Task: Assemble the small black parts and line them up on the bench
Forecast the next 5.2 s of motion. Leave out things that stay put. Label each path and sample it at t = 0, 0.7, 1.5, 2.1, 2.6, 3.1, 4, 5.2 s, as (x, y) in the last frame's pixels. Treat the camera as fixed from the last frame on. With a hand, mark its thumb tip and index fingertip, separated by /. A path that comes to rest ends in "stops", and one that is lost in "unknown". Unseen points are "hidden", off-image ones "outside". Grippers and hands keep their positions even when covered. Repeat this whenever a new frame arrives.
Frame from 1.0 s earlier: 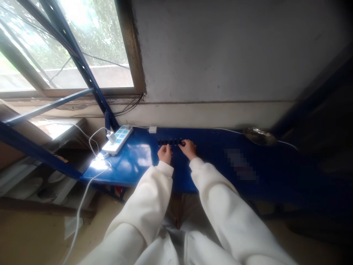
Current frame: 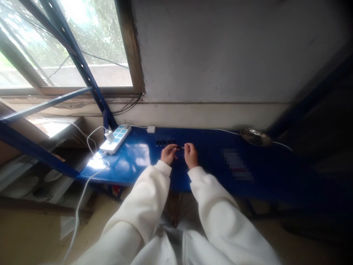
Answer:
small black part: (180, 148) (180, 148) (177, 149) (176, 150) (175, 150) (190, 139) (191, 136) (190, 135)
left hand: (178, 148)/(177, 146) (177, 147)/(177, 146) (177, 147)/(176, 148) (175, 146)/(176, 150) (173, 147)/(175, 149) (176, 148)/(177, 151) (178, 149)/(180, 152) (169, 145)/(171, 150)
right hand: (186, 145)/(184, 145) (185, 145)/(184, 153) (179, 148)/(179, 149) (176, 152)/(175, 152) (175, 153)/(175, 155) (190, 140)/(191, 141) (191, 138)/(191, 137) (173, 146)/(173, 143)

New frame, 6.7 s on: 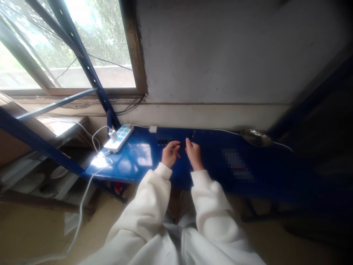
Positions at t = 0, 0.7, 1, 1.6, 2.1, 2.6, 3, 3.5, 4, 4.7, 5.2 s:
left hand: (180, 145)/(179, 143) (176, 143)/(178, 146) (176, 143)/(175, 142) (175, 142)/(176, 141) (175, 141)/(174, 146) (176, 143)/(176, 142) (176, 144)/(176, 142) (175, 140)/(174, 146) (173, 137)/(173, 148) (175, 143)/(173, 141) (174, 141)/(173, 141)
right hand: (187, 138)/(187, 150) (187, 137)/(186, 149) (185, 139)/(185, 146) (184, 140)/(185, 144) (183, 140)/(184, 144) (186, 140)/(185, 145) (185, 140)/(185, 145) (183, 140)/(184, 145) (183, 141)/(182, 144) (187, 139)/(184, 147) (183, 140)/(183, 148)

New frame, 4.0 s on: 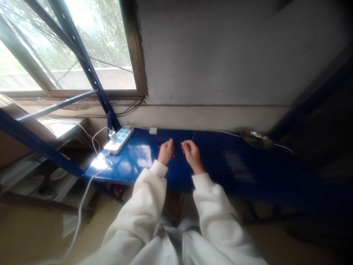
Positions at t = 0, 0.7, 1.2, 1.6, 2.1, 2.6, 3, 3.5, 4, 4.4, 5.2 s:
small black part: (178, 144) (179, 144) (178, 144) (179, 144) (177, 145) (176, 145) (175, 146) (176, 147) (178, 145) (181, 145) (190, 137)
left hand: (173, 139)/(173, 149) (176, 144)/(173, 143) (174, 143)/(173, 143) (174, 142)/(173, 144) (172, 141)/(172, 144) (172, 142)/(171, 143) (170, 141)/(169, 143) (176, 146)/(175, 147) (179, 144)/(178, 146) (175, 143)/(175, 146) (175, 148)/(176, 152)
right hand: (183, 143)/(182, 146) (187, 141)/(184, 148) (183, 142)/(183, 150) (183, 142)/(183, 150) (182, 144)/(182, 148) (181, 145)/(180, 145) (180, 148)/(179, 147) (177, 149)/(178, 150) (177, 150)/(178, 149) (182, 146)/(183, 145) (191, 139)/(192, 141)

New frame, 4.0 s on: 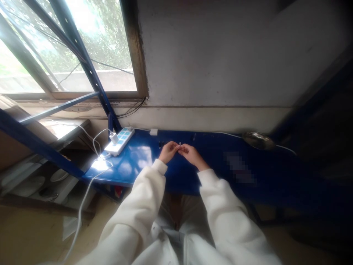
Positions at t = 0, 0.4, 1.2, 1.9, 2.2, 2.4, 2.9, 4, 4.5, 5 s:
small black part: (179, 146) (182, 146) (191, 139) stops
small black part: hidden hidden (172, 144) (172, 144) (172, 144) (172, 144) (173, 145) (180, 145) stops
left hand: (180, 146)/(179, 148) (176, 144)/(176, 148) (176, 150)/(177, 154) (176, 150)/(176, 154) (175, 149)/(175, 153) (178, 151)/(175, 144) (174, 151)/(171, 138) (177, 143)/(176, 146) (175, 141)/(175, 151) (177, 142)/(176, 142)
right hand: (178, 151)/(179, 151) (183, 148)/(184, 147) (192, 141)/(193, 142) (195, 143)/(194, 142) (193, 143)/(194, 143) (193, 144)/(196, 142) (190, 148)/(188, 147) (185, 141)/(185, 151) (185, 140)/(185, 150) (185, 141)/(184, 147)

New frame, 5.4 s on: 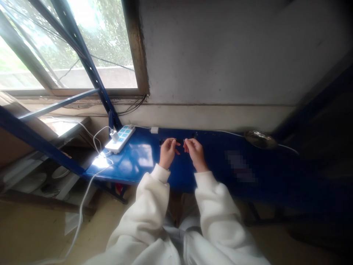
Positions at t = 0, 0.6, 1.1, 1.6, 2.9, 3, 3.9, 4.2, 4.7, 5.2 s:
small black part: (180, 141) (180, 141) (184, 136) (181, 142) (193, 141) stops
small black part: (168, 143) (168, 143) (168, 143) (168, 143) (168, 143) (168, 143) (168, 143) (168, 143) (167, 143) (178, 150)
left hand: (176, 140)/(177, 141) (175, 139)/(176, 143) (176, 139)/(175, 142) (180, 141)/(181, 142) (178, 149)/(179, 151) (178, 149)/(179, 151) (176, 149)/(172, 142) (172, 147)/(165, 137) (170, 145)/(167, 137) (175, 146)/(176, 145)
right hand: (186, 139)/(186, 145) (183, 142)/(183, 142) (187, 137)/(187, 139) (179, 145)/(180, 145) (192, 143)/(193, 143) (194, 144)/(194, 144) (194, 144)/(196, 142) (190, 147)/(189, 144) (188, 148)/(186, 147) (184, 149)/(182, 145)

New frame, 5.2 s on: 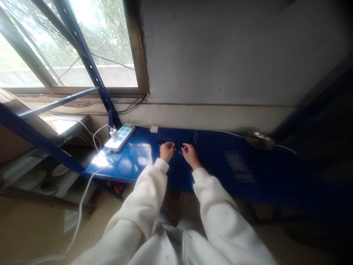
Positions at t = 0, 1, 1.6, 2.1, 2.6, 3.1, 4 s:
small black part: (178, 149) (193, 143) (194, 144) (194, 144) (193, 145) (193, 145) hidden
small black part: (163, 141) (163, 141) (163, 141) (163, 141) (163, 141) (163, 142) (179, 140)
left hand: (175, 145)/(175, 145) (192, 145)/(191, 143) (192, 146)/(191, 146) (186, 149)/(184, 146) (166, 149)/(161, 137) (166, 146)/(169, 144) (177, 140)/(175, 139)
right hand: (183, 149)/(182, 145) (198, 143)/(198, 143) (196, 145)/(196, 144) (195, 146)/(196, 145) (195, 151)/(196, 149) (191, 148)/(191, 148) (186, 135)/(185, 146)

